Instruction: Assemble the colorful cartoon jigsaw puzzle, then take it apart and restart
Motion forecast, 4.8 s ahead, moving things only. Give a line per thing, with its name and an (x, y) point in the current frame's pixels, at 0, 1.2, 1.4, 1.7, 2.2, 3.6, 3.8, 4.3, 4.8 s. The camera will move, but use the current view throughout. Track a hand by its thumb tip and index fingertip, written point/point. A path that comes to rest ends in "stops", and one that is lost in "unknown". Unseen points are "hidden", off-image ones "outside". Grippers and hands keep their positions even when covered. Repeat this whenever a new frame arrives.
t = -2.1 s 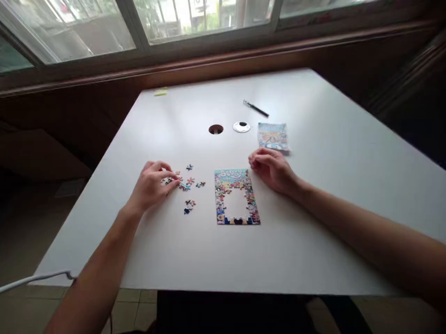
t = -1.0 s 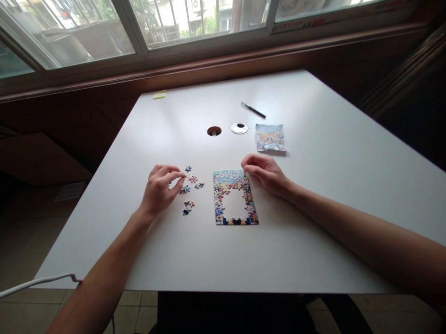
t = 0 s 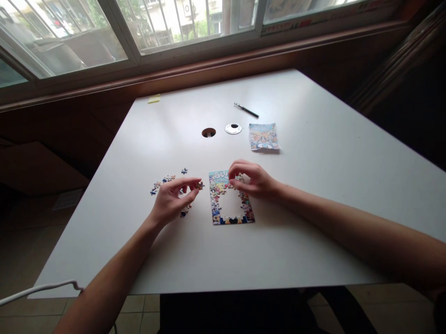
small multicolored jigsaw piece: (201, 185) (229, 188) (229, 190) (229, 191) (229, 192) (222, 192) stops
left hand: (198, 191)/(201, 181) (184, 187)/(181, 186) (185, 187)/(183, 188) (185, 187)/(182, 188) (185, 187)/(183, 189) (206, 209)/(218, 196) (207, 209)/(219, 196) (155, 179)/(165, 177) (156, 180)/(164, 179)
right hand: (231, 183)/(232, 183) (235, 189)/(235, 186) (233, 192)/(233, 189) (232, 193)/(233, 190) (233, 193)/(232, 190) (232, 194)/(226, 192) (233, 191)/(229, 192) (242, 168)/(240, 170) (242, 168)/(240, 170)

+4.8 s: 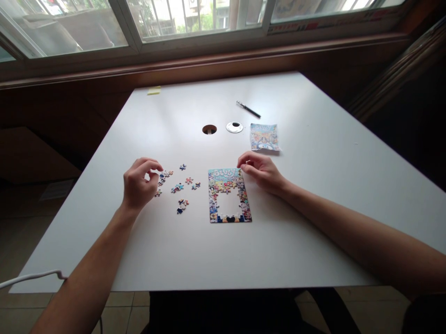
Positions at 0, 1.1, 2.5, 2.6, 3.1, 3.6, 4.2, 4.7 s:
dark patterned jigsaw piece: (170, 173) (170, 173) (170, 173) (168, 174) (188, 178) (219, 201) (241, 180) (240, 190)
left hand: (153, 174)/(162, 174) (163, 175)/(171, 173) (158, 173)/(165, 171) (165, 174)/(171, 169) (187, 182)/(189, 178) (217, 210)/(215, 204) (195, 187)/(196, 187) (196, 189)/(197, 191)
right hand: (242, 167)/(240, 169) (241, 168)/(239, 170) (240, 167)/(239, 170) (241, 167)/(239, 170) (238, 174)/(237, 175) (225, 205)/(224, 203) (242, 183)/(243, 181) (242, 188)/(241, 189)

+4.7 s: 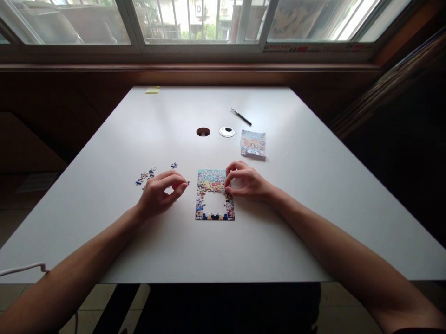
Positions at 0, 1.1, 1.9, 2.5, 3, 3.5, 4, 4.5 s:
left hand: (184, 186)/(185, 188) (182, 182)/(183, 184) (135, 163)/(141, 162) (140, 165)/(150, 162) (130, 168)/(141, 167) (141, 172)/(145, 173) (150, 177)/(147, 179) (163, 195)/(167, 191)
right hand: (228, 189)/(227, 189) (228, 185)/(222, 191) (237, 176)/(233, 182) (237, 177)/(233, 182) (236, 176)/(234, 181) (239, 169)/(240, 174) stops

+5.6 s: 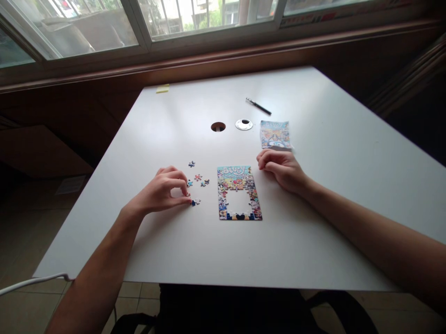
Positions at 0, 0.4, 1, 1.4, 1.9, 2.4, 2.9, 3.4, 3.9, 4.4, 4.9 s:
red and dark jigsaw piece: (190, 197) (189, 196) (189, 189) (187, 186) (193, 192) stops
left hand: (189, 199)/(184, 199) (185, 196)/(187, 197) (185, 191)/(186, 191) (186, 188)/(187, 188) (189, 194)/(190, 190) (182, 184)/(188, 181) (184, 185)/(184, 186) (180, 185)/(181, 186) (151, 170)/(159, 170) (162, 173)/(165, 174) (164, 174)/(164, 174)

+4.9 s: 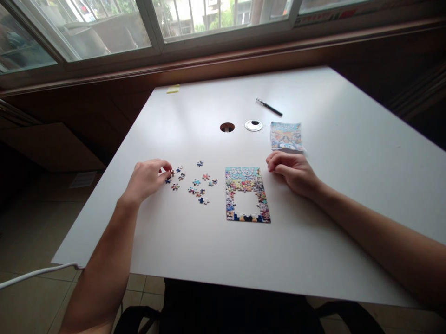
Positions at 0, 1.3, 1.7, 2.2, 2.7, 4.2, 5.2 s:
left hand: (172, 173)/(172, 173) (178, 187)/(178, 186) (190, 191)/(190, 191) (198, 182)/(202, 177) (205, 183)/(201, 183) (195, 173)/(203, 167) (202, 182)/(202, 183)

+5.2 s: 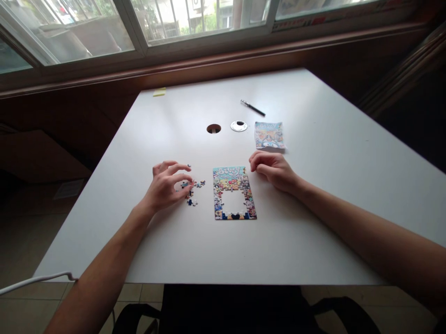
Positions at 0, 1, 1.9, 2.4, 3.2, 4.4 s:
pink and orange jigsaw piece: (192, 185) (220, 192) stops
left hand: (190, 184)/(191, 185) (214, 196)/(211, 194) (207, 192)/(202, 193) (207, 193)/(202, 194) (207, 193)/(203, 194) (167, 177)/(180, 176)
right hand: (257, 169)/(255, 173) (225, 195)/(224, 192) (227, 195)/(229, 191) (229, 195)/(226, 194) (228, 193)/(225, 195) (246, 165)/(244, 168)

